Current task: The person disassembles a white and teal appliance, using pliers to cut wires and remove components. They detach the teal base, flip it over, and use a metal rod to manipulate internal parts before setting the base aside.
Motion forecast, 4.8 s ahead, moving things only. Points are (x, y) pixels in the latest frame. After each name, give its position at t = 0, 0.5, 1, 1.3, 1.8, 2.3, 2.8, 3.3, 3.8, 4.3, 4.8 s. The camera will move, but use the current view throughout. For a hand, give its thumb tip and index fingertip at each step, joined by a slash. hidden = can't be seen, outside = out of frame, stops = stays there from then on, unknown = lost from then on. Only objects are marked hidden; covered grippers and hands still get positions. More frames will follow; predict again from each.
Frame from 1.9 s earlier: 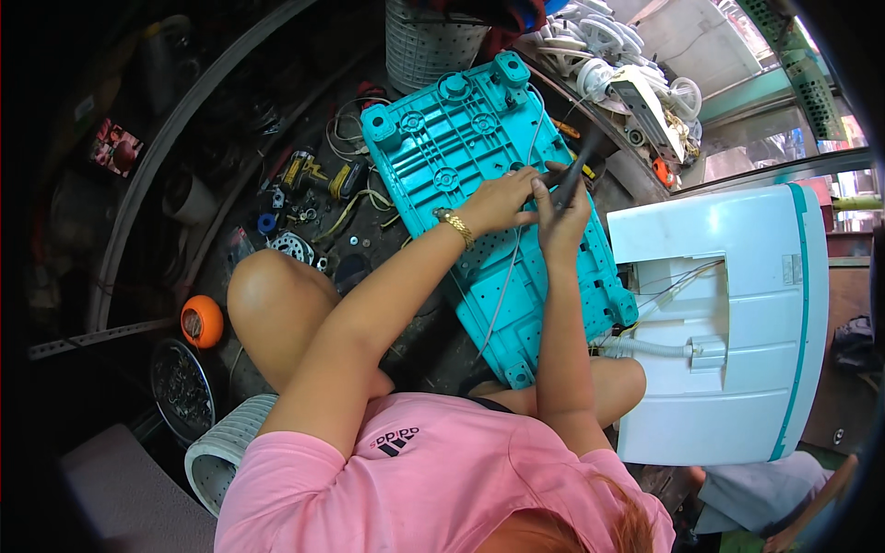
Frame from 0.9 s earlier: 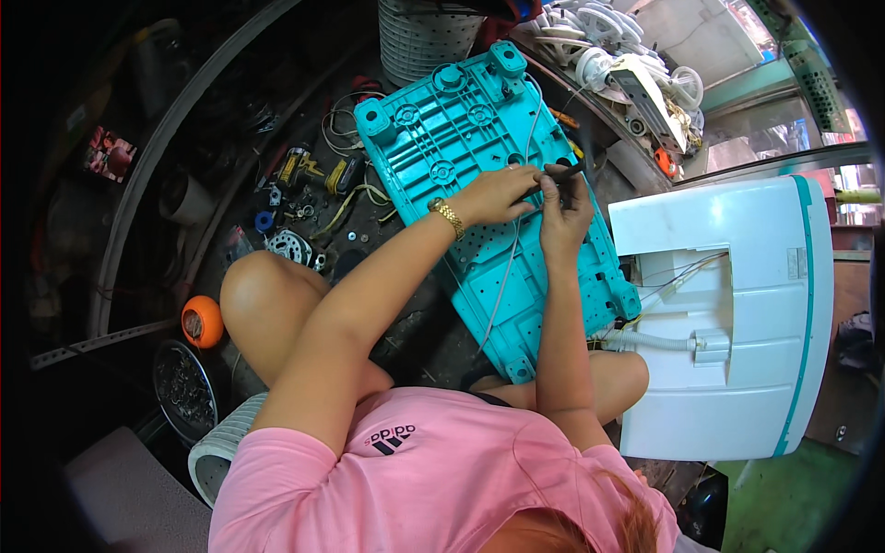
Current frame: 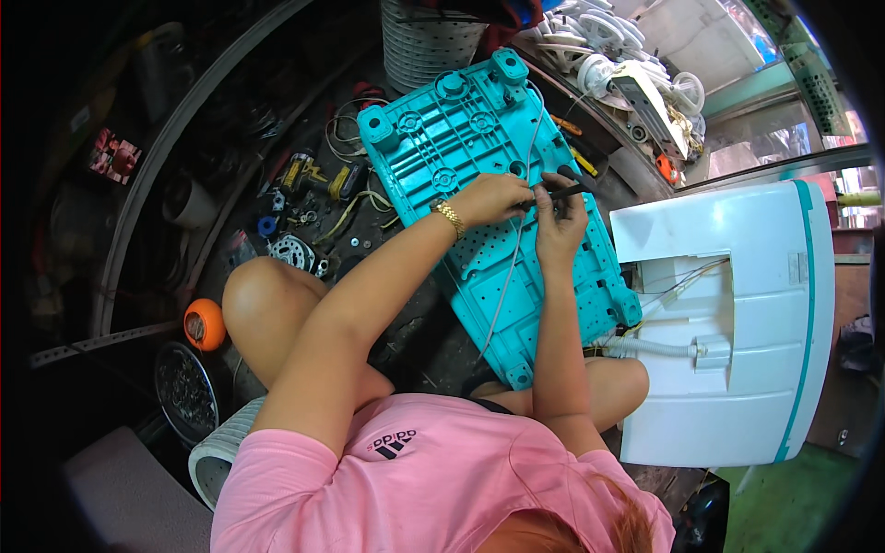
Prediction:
black T-handle socket wrench: (564, 192) (563, 195) (577, 196) (577, 194) (575, 190) (575, 185) (584, 181) (597, 195) (640, 252) (411, 245) hidden
left hand: (526, 219)/(526, 201) (507, 224)/(531, 202) (524, 224)/(530, 199) (527, 223)/(525, 199) (526, 217)/(528, 197) (526, 217)/(527, 197) (527, 211)/(526, 195) (525, 190)/(525, 175) (366, 143)/(368, 141) (309, 201)/(321, 206) (346, 103)/(344, 103)
right hand: (539, 189)/(547, 178) (540, 193)/(552, 178) (549, 193)/(559, 185) (556, 193)/(558, 181) (575, 188)/(562, 180) (589, 181)/(565, 188) (612, 176)/(576, 180) (647, 194)/(603, 198) (678, 251)/(639, 245) (407, 255)/(397, 263) (466, 240)/(456, 225)

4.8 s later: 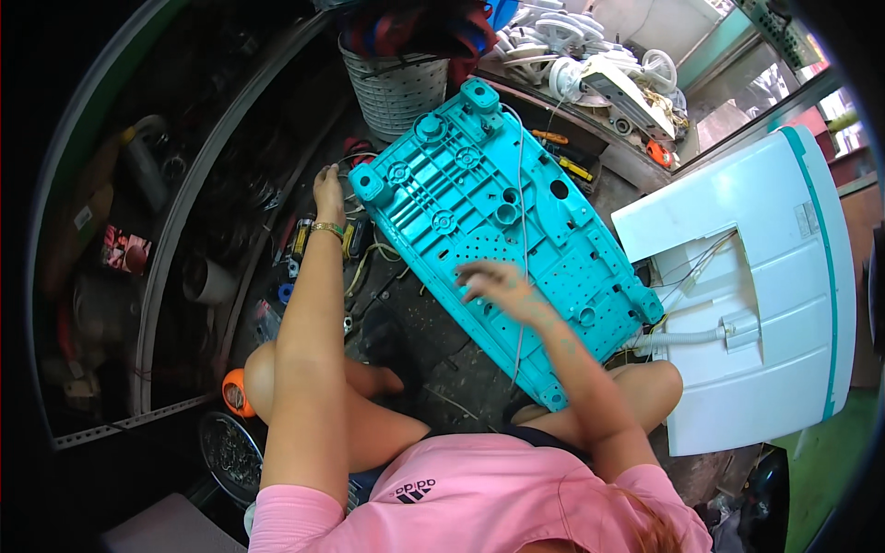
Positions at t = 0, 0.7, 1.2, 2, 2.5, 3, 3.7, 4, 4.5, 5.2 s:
teal plastic appliance base: (505, 242) (478, 240) (501, 241) (607, 233) (712, 243) (747, 299) (722, 434) (698, 434) (691, 419) (676, 401)
grey power cord: (524, 242) (517, 229) (521, 230) (605, 228) (743, 302) (730, 374) (680, 477) (638, 471) (632, 452) (636, 397)
left hand: (332, 166)/(331, 166) (355, 211)/(375, 213) (387, 241)/(405, 237) (430, 235)/(439, 227) (577, 198)/(612, 197) (736, 183)/(727, 185) (721, 392)/(719, 387) (688, 412)/(687, 403) (679, 405)/(670, 398) (622, 320)/(626, 307)
right hand: (471, 279)/(460, 266) (539, 122)/(532, 139) (556, 165)/(535, 179) (662, 132)/(650, 136) unknown

